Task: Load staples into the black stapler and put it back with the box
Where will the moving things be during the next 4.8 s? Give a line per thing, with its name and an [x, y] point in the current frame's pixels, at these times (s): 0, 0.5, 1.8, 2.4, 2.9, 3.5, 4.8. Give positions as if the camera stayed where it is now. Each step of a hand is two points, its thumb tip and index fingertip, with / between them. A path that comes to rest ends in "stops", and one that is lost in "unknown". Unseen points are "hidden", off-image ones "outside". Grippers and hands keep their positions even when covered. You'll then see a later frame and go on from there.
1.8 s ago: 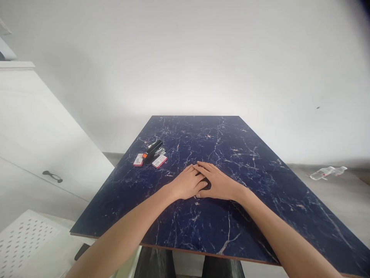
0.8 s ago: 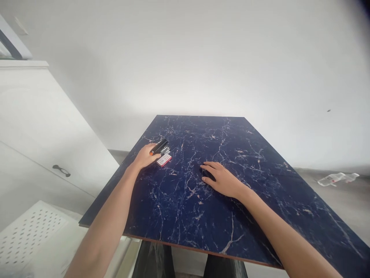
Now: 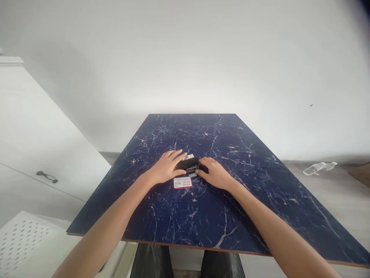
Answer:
black stapler with orange end: [187, 164] [186, 163] [189, 167] [189, 167] [188, 166] [194, 168] [190, 167]
left hand: [185, 171]/[187, 154] [185, 169]/[185, 161] [186, 168]/[188, 162] [186, 168]/[187, 162] [186, 169]/[187, 162] [190, 161]/[194, 165] [184, 170]/[184, 165]
right hand: [198, 169]/[198, 169] [203, 166]/[201, 165] [210, 170]/[207, 170] [210, 171]/[206, 172] [208, 172]/[206, 173] [210, 172]/[207, 173] [206, 178]/[205, 174]

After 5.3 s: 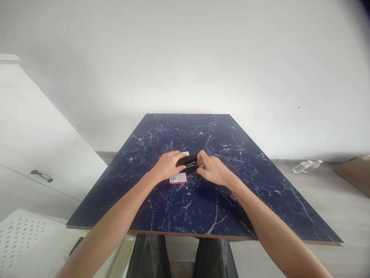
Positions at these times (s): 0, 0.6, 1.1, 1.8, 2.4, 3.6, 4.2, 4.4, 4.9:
black stapler with orange end: [188, 161] [196, 164] stops
red and white staple box with barcode label: [178, 178] [180, 179] [181, 172] [182, 172] [189, 171] [189, 173] stops
left hand: [185, 166]/[188, 157] [182, 184]/[188, 168] [184, 167]/[183, 162] [181, 181]/[188, 164] [193, 184]/[192, 154] [188, 172]/[190, 156] [189, 188]/[191, 156] [193, 190]/[193, 155] [189, 187]/[193, 156]
right hand: [201, 168]/[199, 162] [197, 158]/[199, 158] stops

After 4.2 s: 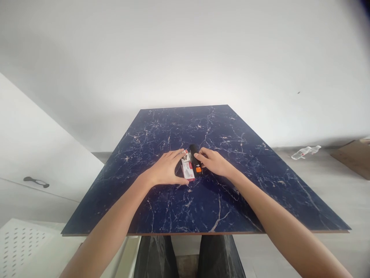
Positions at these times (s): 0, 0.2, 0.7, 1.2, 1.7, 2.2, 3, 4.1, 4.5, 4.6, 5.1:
black stapler with orange end: [195, 159] [195, 159] [195, 160] [195, 160] [195, 160] [197, 155] [247, 133] [254, 137] stops
red and white staple box with barcode label: [188, 171] [188, 171] [185, 171] [185, 174] [188, 171] [189, 166] [238, 141] [246, 144] stops
small white box with product picture: [186, 155] [188, 156] [188, 155] [183, 157] [184, 155] [187, 152] [237, 133] stops
left hand: [189, 185]/[189, 152] [193, 187]/[191, 151] [189, 185]/[191, 151] [189, 158]/[190, 151] [187, 187]/[187, 151] [191, 179]/[187, 148] [246, 152]/[235, 126] [194, 175]/[199, 162] [193, 171]/[199, 167] stops
right hand: [196, 154]/[202, 160] [196, 154]/[202, 160] [196, 154]/[202, 160] [195, 154]/[202, 161] [195, 154]/[201, 160] [194, 163]/[196, 149] [250, 140]/[249, 130] [187, 184]/[182, 155] [188, 182]/[182, 156] [188, 181]/[182, 156] [188, 178]/[183, 156]

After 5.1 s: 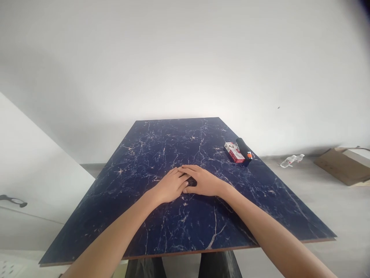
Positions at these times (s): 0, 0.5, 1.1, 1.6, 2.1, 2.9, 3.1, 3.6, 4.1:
black stapler with orange end: [244, 150] [244, 150] [244, 150] [244, 150] [243, 147] [150, 150] [141, 151] [139, 149] [155, 150]
red and white staple box with barcode label: [237, 156] [237, 156] [237, 156] [237, 156] [236, 157] [146, 166] [137, 169] [133, 167] [128, 166]
small white box with product picture: [230, 147] [230, 147] [230, 147] [230, 147] [230, 147] [143, 154] [136, 153] [133, 153] [130, 153]
left hand: [187, 184]/[193, 178] [188, 184]/[193, 178] [188, 184]/[194, 177] [187, 179]/[192, 173] [176, 165]/[164, 174] [140, 151]/[143, 153] [134, 152]/[139, 152] [142, 151]/[137, 145] [151, 157]/[160, 150]
right hand: [184, 191]/[178, 168] [184, 191]/[178, 168] [184, 191]/[178, 168] [187, 184]/[181, 165] [241, 150]/[247, 147] [151, 156]/[156, 149] [140, 157]/[146, 151] [151, 141]/[149, 145] [165, 140]/[159, 142]

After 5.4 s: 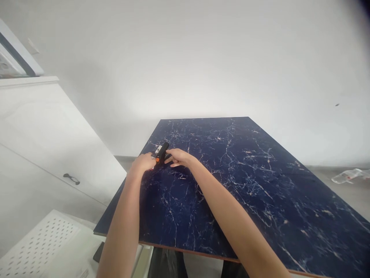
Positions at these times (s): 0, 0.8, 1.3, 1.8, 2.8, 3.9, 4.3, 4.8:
left hand: [155, 160]/[154, 155] [153, 159]/[155, 149] [154, 153]/[156, 151] [148, 161]/[147, 156] [177, 156]/[178, 156] [179, 152]/[182, 151] [220, 170]/[221, 168] [220, 178]/[225, 175]
right hand: [167, 150]/[167, 154] [169, 149]/[169, 151] [169, 150]/[168, 152] [170, 150]/[169, 152] [180, 157]/[176, 152] [188, 141]/[183, 136] [222, 173]/[212, 161] [223, 179]/[218, 175]

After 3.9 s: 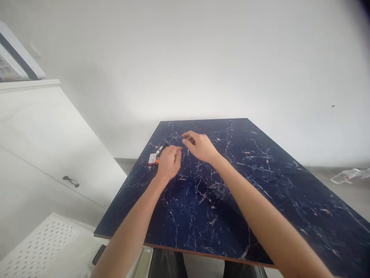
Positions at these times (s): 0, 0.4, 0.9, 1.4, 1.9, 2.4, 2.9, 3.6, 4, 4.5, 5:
black stapler with orange end: [161, 153] [161, 153] [161, 153] [161, 153] [161, 153] [161, 153] [164, 148] [201, 170] [198, 171] [204, 181] [205, 177]
red and white staple box with barcode label: hidden [170, 160] [170, 160] [170, 160] [170, 160] [170, 160] [170, 160] [204, 185] [212, 187] stops
small white box with product picture: [159, 151] [159, 151] [159, 151] [159, 151] [159, 151] [159, 151] [172, 153] [208, 161] [214, 163] stops
left hand: [178, 151]/[181, 150] [219, 169]/[220, 167] [219, 177]/[223, 174] [219, 177]/[222, 175] [220, 179]/[223, 175] [219, 179]/[223, 175] [164, 151]/[161, 147] [201, 176]/[205, 164] [187, 156]/[191, 156] [196, 163]/[201, 163] [195, 166]/[195, 167]
right hand: [187, 141]/[182, 136] [221, 172]/[211, 160] [221, 178]/[217, 174] [223, 177]/[215, 173] [223, 175]/[214, 172] [220, 175]/[213, 173] [217, 175]/[210, 172] [217, 174]/[210, 164] [214, 175]/[205, 161] [214, 181]/[213, 178] [213, 176]/[211, 174]

